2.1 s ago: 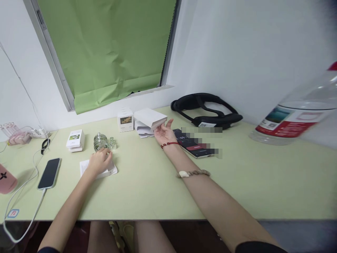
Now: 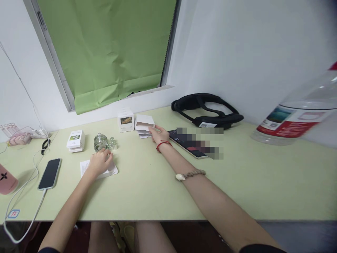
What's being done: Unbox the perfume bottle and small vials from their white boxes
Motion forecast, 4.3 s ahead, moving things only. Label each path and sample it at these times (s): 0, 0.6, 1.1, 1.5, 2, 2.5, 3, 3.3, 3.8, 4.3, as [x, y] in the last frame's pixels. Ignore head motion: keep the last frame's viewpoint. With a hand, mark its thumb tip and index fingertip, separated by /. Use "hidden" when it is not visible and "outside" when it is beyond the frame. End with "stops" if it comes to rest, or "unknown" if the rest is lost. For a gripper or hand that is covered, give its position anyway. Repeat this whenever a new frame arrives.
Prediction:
white box with green picture: [98, 168] [98, 168] [98, 168] [98, 168] [100, 165] [101, 167] [99, 170] [98, 173] [98, 175] [98, 172]
left hand: [111, 154]/[111, 158] [111, 154]/[111, 158] [111, 154]/[110, 161] [111, 153]/[109, 163] [112, 153]/[110, 163] [119, 159]/[117, 157] [117, 158]/[115, 160] [116, 160]/[112, 166] [116, 160]/[110, 170] [115, 154]/[110, 162]
right hand: [149, 128]/[152, 125] [152, 131]/[151, 126] [163, 130]/[160, 125] [160, 129]/[157, 126] [154, 131]/[151, 128] [153, 131]/[150, 128] stops

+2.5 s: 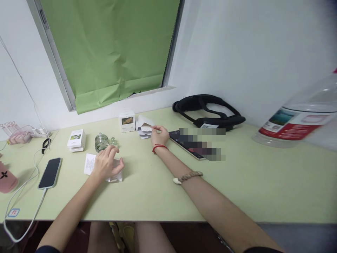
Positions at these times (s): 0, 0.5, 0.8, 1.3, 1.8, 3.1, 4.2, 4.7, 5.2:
white box with green picture: [102, 167] [100, 170] [99, 172] [98, 175] [99, 172] [70, 146] [68, 138] [75, 137] [75, 135]
left hand: [120, 159]/[118, 157] [118, 158]/[115, 160] [117, 160]/[113, 166] [116, 160]/[111, 169] [115, 154]/[111, 162] [50, 144]/[68, 145] [60, 133]/[60, 141] [72, 132]/[69, 138] [69, 142]/[69, 140]
right hand: [154, 131]/[151, 128] [154, 131]/[150, 128] [153, 131]/[150, 129] [153, 132]/[150, 129] [153, 132]/[149, 129] [152, 131]/[149, 129] [149, 132]/[145, 130] [145, 132]/[142, 132] [144, 133]/[141, 132]

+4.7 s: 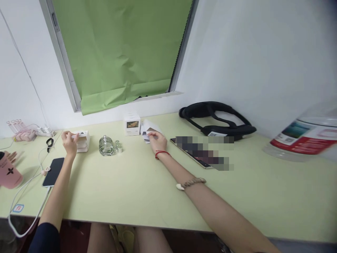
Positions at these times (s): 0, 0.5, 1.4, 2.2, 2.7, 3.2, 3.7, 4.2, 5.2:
white box with yellow picture: [133, 127] [133, 127] [133, 127] [133, 127] [133, 127] [133, 127] [133, 128] [134, 129] [133, 149]
left hand: [77, 133]/[74, 138] [73, 142]/[74, 140] [28, 151]/[33, 149] [131, 164]/[126, 169] [134, 167]/[128, 172] [132, 167]/[128, 173] [131, 168]/[127, 174] [130, 168]/[126, 173] [127, 157]/[122, 157]
right hand: [150, 136]/[147, 136] [150, 137]/[146, 136] [150, 137]/[146, 136] [146, 137]/[145, 134] [131, 145]/[127, 143] [128, 134]/[128, 122] [131, 129]/[132, 122] [132, 133]/[128, 127] [131, 150]/[125, 143]

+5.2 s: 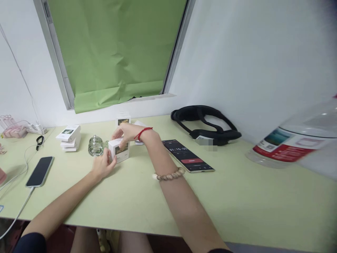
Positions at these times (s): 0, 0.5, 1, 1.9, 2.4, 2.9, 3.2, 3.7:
left hand: [115, 157]/[111, 157] [115, 155]/[109, 149] [118, 160]/[110, 153] [116, 157]/[112, 141] [115, 159]/[121, 151] [116, 161]/[123, 153] stops
right hand: [118, 151]/[113, 144] [116, 140]/[119, 134] [110, 138]/[109, 132] [125, 148]/[119, 143] [122, 150]/[118, 144] [123, 142]/[123, 144] [123, 140]/[123, 142] [131, 140]/[121, 141]

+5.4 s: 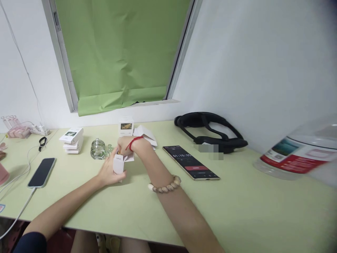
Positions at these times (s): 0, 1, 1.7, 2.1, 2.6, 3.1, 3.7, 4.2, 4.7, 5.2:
white box with yellow picture: [120, 162] [124, 156] [137, 179] [132, 171] [121, 161] [118, 161] [123, 160] [120, 161] [119, 159] [118, 158]
small yellow vial: hidden [133, 134] [120, 149] [113, 149] stops
round glass perfume bottle: hidden hidden [136, 177] [130, 171] hidden hidden hidden hidden hidden hidden
left hand: [125, 172]/[121, 149] [123, 169]/[118, 147] [131, 194]/[139, 165] [129, 185]/[133, 159] [122, 169]/[127, 163] [122, 167]/[117, 152] [123, 171]/[129, 153] [123, 171]/[129, 153] [121, 169]/[127, 150] [120, 169]/[125, 151]

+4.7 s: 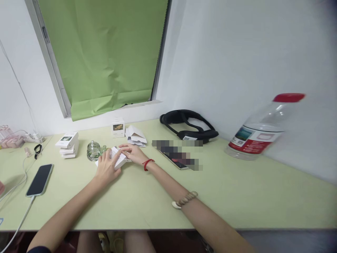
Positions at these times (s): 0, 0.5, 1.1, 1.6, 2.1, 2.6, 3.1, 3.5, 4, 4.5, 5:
white box with yellow picture: [115, 160] [114, 159] [113, 161] [112, 163] [112, 162] [111, 166] [105, 170] [104, 171] [101, 174] [97, 177] [95, 179]
round glass perfume bottle: hidden hidden hidden hidden hidden hidden [117, 158] [120, 155] [124, 152] [123, 153] [121, 154]
left hand: [117, 169]/[121, 151] [116, 169]/[120, 151] [119, 170]/[118, 153] [118, 169]/[117, 155] [119, 169]/[117, 156] [118, 173]/[116, 159] [118, 168]/[113, 160] [118, 169]/[112, 162] [116, 166]/[110, 163] [118, 170]/[118, 171] [118, 168]/[113, 175]
right hand: [120, 151]/[118, 154] [120, 150]/[120, 152] [116, 154]/[115, 155] [116, 155]/[115, 157] [116, 156]/[115, 157] [114, 158]/[115, 161] [117, 153]/[117, 155] [122, 147]/[123, 148] [126, 143]/[126, 145] [122, 145]/[122, 146] [119, 152]/[121, 149]

